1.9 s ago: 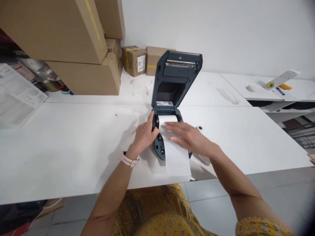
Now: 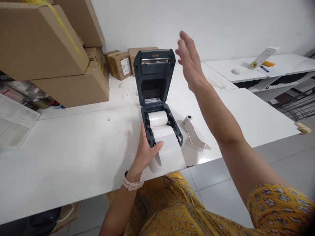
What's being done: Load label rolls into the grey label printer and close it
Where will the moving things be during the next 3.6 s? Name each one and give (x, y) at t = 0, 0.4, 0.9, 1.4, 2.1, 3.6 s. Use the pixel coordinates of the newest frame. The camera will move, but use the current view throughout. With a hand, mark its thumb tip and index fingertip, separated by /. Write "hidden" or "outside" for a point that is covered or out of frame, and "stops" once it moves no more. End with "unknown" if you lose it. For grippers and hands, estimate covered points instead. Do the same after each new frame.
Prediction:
grey label printer: (157, 107) (159, 108) (162, 124) (163, 122) (167, 133) (163, 124)
left hand: (161, 140)/(142, 122) (161, 142)/(144, 123) (154, 148)/(135, 129) (158, 138)/(143, 124) (176, 163)/(169, 163) (151, 142)/(142, 123)
right hand: (178, 40)/(178, 32) (177, 40)/(159, 57) (178, 143)/(167, 132) (180, 146)/(173, 136) (182, 144)/(169, 137) (183, 142)/(179, 123)

